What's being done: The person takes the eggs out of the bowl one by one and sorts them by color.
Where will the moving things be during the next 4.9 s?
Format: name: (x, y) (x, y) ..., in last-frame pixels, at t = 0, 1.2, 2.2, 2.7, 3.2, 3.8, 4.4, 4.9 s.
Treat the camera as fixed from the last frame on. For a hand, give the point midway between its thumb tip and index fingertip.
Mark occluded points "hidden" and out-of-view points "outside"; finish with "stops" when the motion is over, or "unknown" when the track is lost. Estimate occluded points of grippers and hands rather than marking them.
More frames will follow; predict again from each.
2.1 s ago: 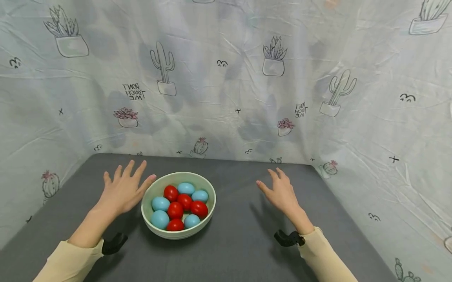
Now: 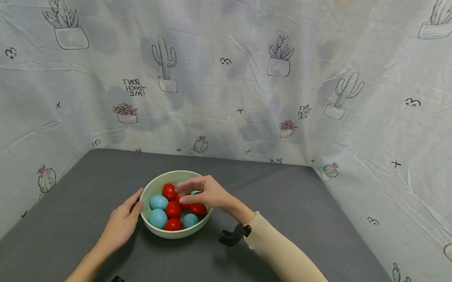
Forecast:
red egg: (173, 225) (170, 225) (165, 225) (183, 196) (226, 197) (224, 208) (225, 206) (226, 204)
right hand: (175, 197) (168, 227) (160, 228) (178, 196) (222, 193) (220, 205) (220, 205) (222, 193)

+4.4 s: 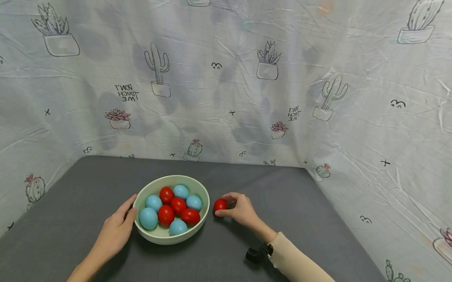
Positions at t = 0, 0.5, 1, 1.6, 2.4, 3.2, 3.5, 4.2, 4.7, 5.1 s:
red egg: (166, 215) (166, 215) (166, 215) (166, 215) (159, 228) (160, 230) (159, 230) (169, 212) (213, 186) (233, 183)
right hand: (215, 207) (217, 195) (176, 201) (163, 211) (157, 229) (156, 231) (156, 232) (165, 213) (211, 187) (230, 184)

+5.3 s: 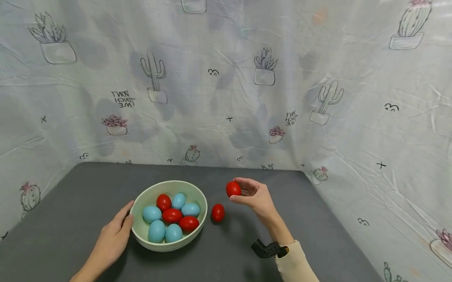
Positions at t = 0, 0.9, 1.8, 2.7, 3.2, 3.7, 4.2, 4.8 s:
red egg: (234, 190) (232, 210) (230, 213) (232, 219) stops
red egg: (189, 224) (189, 224) (189, 224) (189, 224) (184, 227) (172, 237) stops
right hand: (231, 191) (228, 210) (226, 210) (186, 214) (177, 226) (169, 239) stops

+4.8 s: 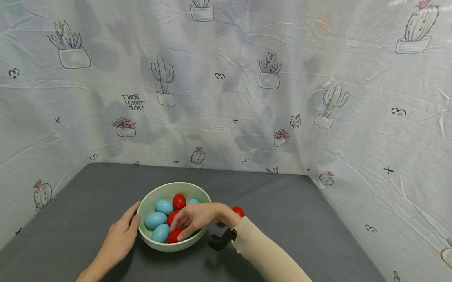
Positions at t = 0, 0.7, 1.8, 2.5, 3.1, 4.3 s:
red egg: (176, 237) (183, 215) (252, 199) (251, 212) stops
right hand: (171, 238) (178, 215) (248, 199) (247, 212) (246, 211) (217, 187)

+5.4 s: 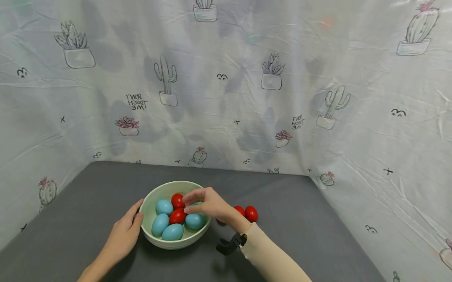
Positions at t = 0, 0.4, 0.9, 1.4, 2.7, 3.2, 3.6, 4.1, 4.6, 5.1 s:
red egg: (178, 216) (178, 216) (173, 222) (164, 233) (168, 235) (168, 235) (168, 232) (170, 224) (197, 198) (245, 193)
right hand: (180, 207) (178, 208) (173, 217) (165, 229) (166, 236) (167, 235) (166, 231) (168, 225) (194, 200) (243, 194)

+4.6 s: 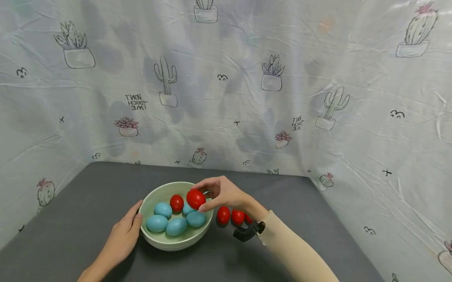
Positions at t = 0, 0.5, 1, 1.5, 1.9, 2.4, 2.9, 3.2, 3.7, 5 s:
red egg: (196, 199) (245, 194) (266, 199) (264, 212) (262, 214) stops
right hand: (194, 201) (242, 195) (265, 201) (262, 215) (261, 216) (261, 216) (261, 216) (262, 215) (261, 201) (175, 198)

